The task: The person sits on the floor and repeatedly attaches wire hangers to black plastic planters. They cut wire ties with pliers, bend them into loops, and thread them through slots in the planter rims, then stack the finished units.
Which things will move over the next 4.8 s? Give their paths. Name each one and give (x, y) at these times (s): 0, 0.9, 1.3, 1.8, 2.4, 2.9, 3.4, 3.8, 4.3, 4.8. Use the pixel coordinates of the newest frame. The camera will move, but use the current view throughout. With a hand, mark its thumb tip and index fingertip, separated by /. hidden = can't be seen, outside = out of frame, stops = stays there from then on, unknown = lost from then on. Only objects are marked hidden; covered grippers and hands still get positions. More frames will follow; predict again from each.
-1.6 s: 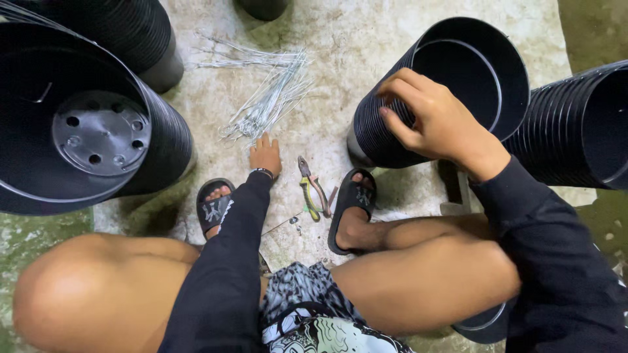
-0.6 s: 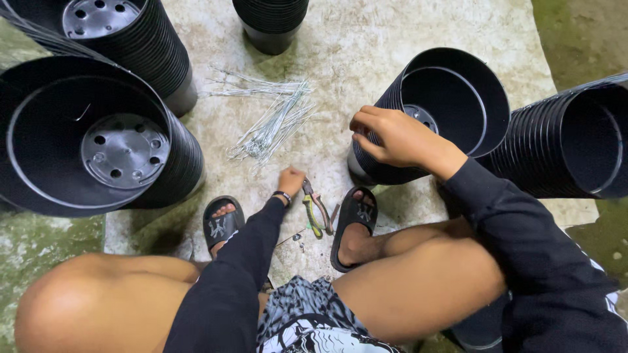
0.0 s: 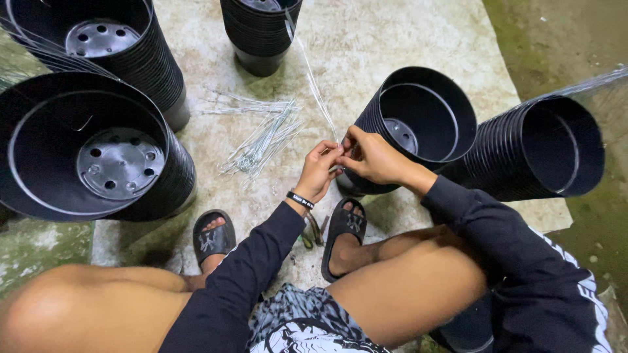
looped silver wire hanger: (316, 93) (312, 122) (296, 104) (297, 105) (289, 107) (284, 98) (287, 112) (295, 122) (298, 131) (301, 138)
left hand: (339, 148)/(338, 149) (330, 141)/(336, 141) (327, 140)/(334, 144) (325, 142)/(332, 148) (320, 139)/(324, 147) (311, 126)/(315, 133) (303, 117)/(307, 125) (284, 111)/(289, 116) (254, 104)/(260, 111) (241, 103)/(246, 111)
right hand: (338, 162)/(347, 147) (345, 141)/(343, 139) (339, 163)/(335, 145) (343, 170)/(329, 141) (339, 174)/(326, 148) (326, 160)/(327, 147) (337, 149)/(338, 137) (345, 157)/(347, 145) (371, 166)/(371, 156) (367, 179)/(370, 169)

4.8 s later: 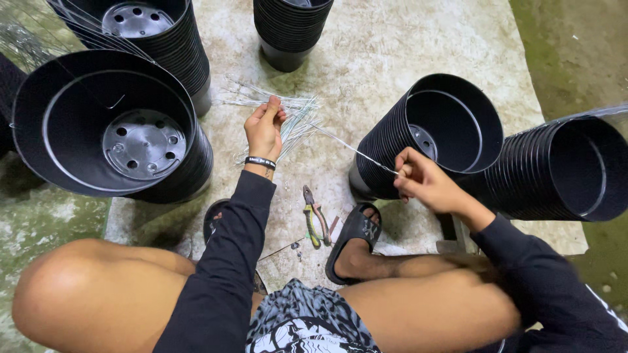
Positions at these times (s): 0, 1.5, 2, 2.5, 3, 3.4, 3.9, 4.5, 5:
looped silver wire hanger: (331, 135) (311, 170) (312, 175) (329, 191) (335, 173) (330, 175) (312, 186) (227, 217) (225, 231)
left hand: (273, 96)/(277, 103) (278, 114)/(281, 120) (319, 135)/(318, 139) (357, 171)/(354, 166) (361, 168)/(356, 164) (356, 166)/(355, 166) (343, 176)/(342, 177) (289, 190)/(287, 190) (284, 199)/(284, 201)
right hand: (395, 182)/(398, 172) (355, 262)/(352, 243) (337, 211)/(330, 203) (360, 169)/(362, 163) (364, 161)/(367, 160) (364, 161)/(368, 163) (349, 175)/(352, 179) (302, 221)/(324, 206) (311, 204)/(311, 208)

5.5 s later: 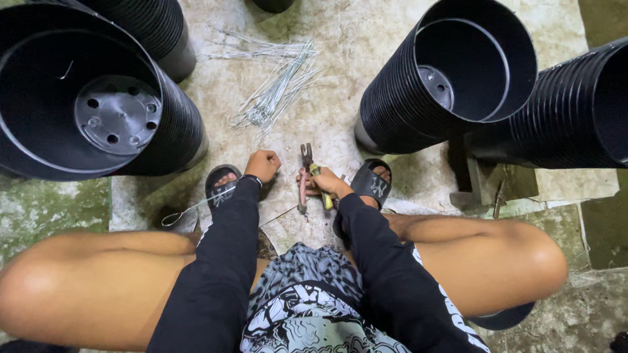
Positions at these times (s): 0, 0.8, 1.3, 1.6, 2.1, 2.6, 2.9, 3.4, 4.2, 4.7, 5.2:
looped silver wire hanger: (218, 195) (225, 194) (226, 194) (226, 194) (226, 194) (225, 193) (229, 194) (232, 194) (231, 194) (232, 194) (248, 173)
pliers with yellow-green handle: (311, 175) (300, 175) (298, 173) (299, 172) (299, 171) (299, 173) (301, 178) (302, 180) (300, 177) (313, 172) (320, 178)
left hand: (281, 158)/(280, 160) (283, 157)/(283, 157) (283, 155)/(283, 155) (283, 154)/(282, 155) (285, 156)/(283, 155) (287, 159)/(285, 157) (290, 163)/(290, 162) (292, 164)/(291, 162) (290, 161)/(288, 161) (288, 159)/(287, 159) (308, 146)/(305, 145)
right hand: (305, 180)/(295, 170) (292, 180)/(287, 175) (291, 178)/(287, 173) (292, 176)/(288, 173) (294, 177)/(288, 172) (292, 180)/(290, 173) (287, 181)/(292, 179) (289, 182)/(296, 182) (287, 177)/(292, 178) (307, 173)/(321, 164) (306, 144)/(306, 143)

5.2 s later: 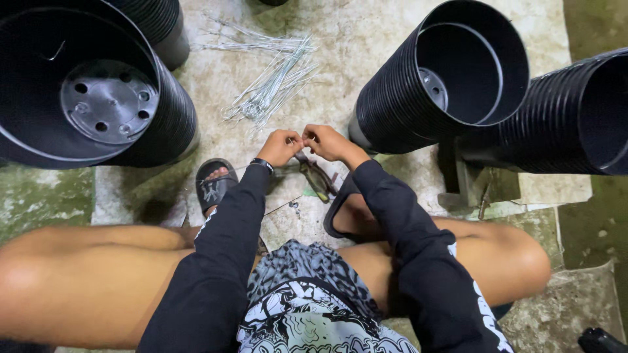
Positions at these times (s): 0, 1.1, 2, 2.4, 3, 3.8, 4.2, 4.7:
looped silver wire hanger: (243, 169) (251, 175) (262, 177) (262, 174) (261, 171) (262, 172) (265, 174) (287, 168)
left hand: (306, 144)/(302, 142) (309, 145)/(309, 147) (313, 164)/(317, 166) (315, 166)/(318, 170) (314, 164)/(317, 167) (313, 163)/(314, 164) (310, 157)/(311, 160) (313, 159)/(308, 159)
right hand: (304, 142)/(304, 140) (323, 138)/(325, 137) (323, 162)/(322, 175) (329, 170)/(326, 181) (328, 169)/(327, 177) (320, 166)/(325, 172) (314, 164)/(319, 161) (317, 151)/(323, 148)

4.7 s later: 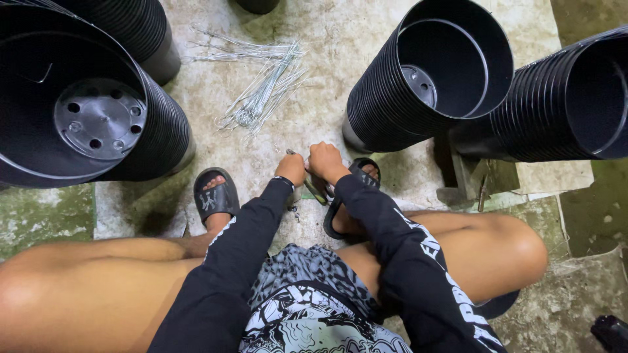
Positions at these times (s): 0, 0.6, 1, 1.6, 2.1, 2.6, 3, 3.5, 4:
looped silver wire hanger: (280, 175) (311, 164) (309, 157) (263, 133) (273, 131) (264, 133) (265, 132) (270, 130) (268, 122)
left hand: (305, 164)/(300, 164) (303, 170)/(301, 168) (298, 161)/(296, 161) (237, 114)/(236, 111) (255, 86)/(246, 55) (258, 104)/(254, 101) (260, 113)/(256, 108) (265, 112)/(261, 106) (265, 117)/(259, 112)
right hand: (308, 156)/(313, 152) (337, 153)/(339, 151) (332, 150)/(338, 149) (268, 135)/(261, 116) (276, 103)/(267, 101) (268, 113)/(264, 110) (270, 122)/(270, 120) (273, 123)/(273, 120) (268, 128)/(273, 129)

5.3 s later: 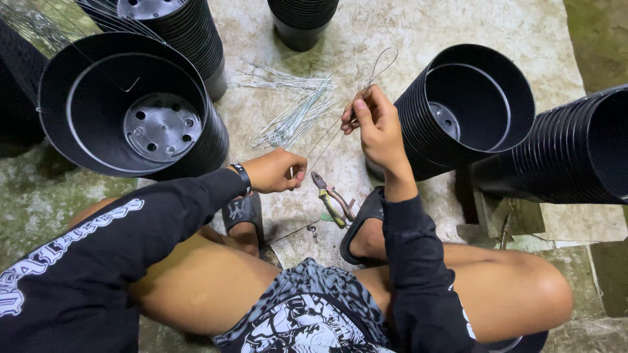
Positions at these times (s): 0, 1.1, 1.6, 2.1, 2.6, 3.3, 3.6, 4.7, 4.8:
looped silver wire hanger: (343, 120) (324, 120) (311, 130) (309, 130) (251, 64) (253, 61) (251, 67) (261, 65) (266, 74)
left hand: (299, 184)/(297, 178) (310, 141)/(306, 142) (310, 125)/(309, 122) (312, 116)/(311, 121) (249, 26)/(253, 39) (242, 15)/(252, 26) (246, 21)/(253, 37) (261, 35)/(264, 42) (267, 43)/(271, 48)
right hand: (357, 102)/(353, 107) (330, 125)/(330, 131) (315, 136)/(309, 135) (315, 137)/(310, 140) (335, 138)/(325, 159) (358, 147)/(359, 161) (369, 154)/(367, 170) (346, 163)/(348, 168) (344, 165)/(346, 158)

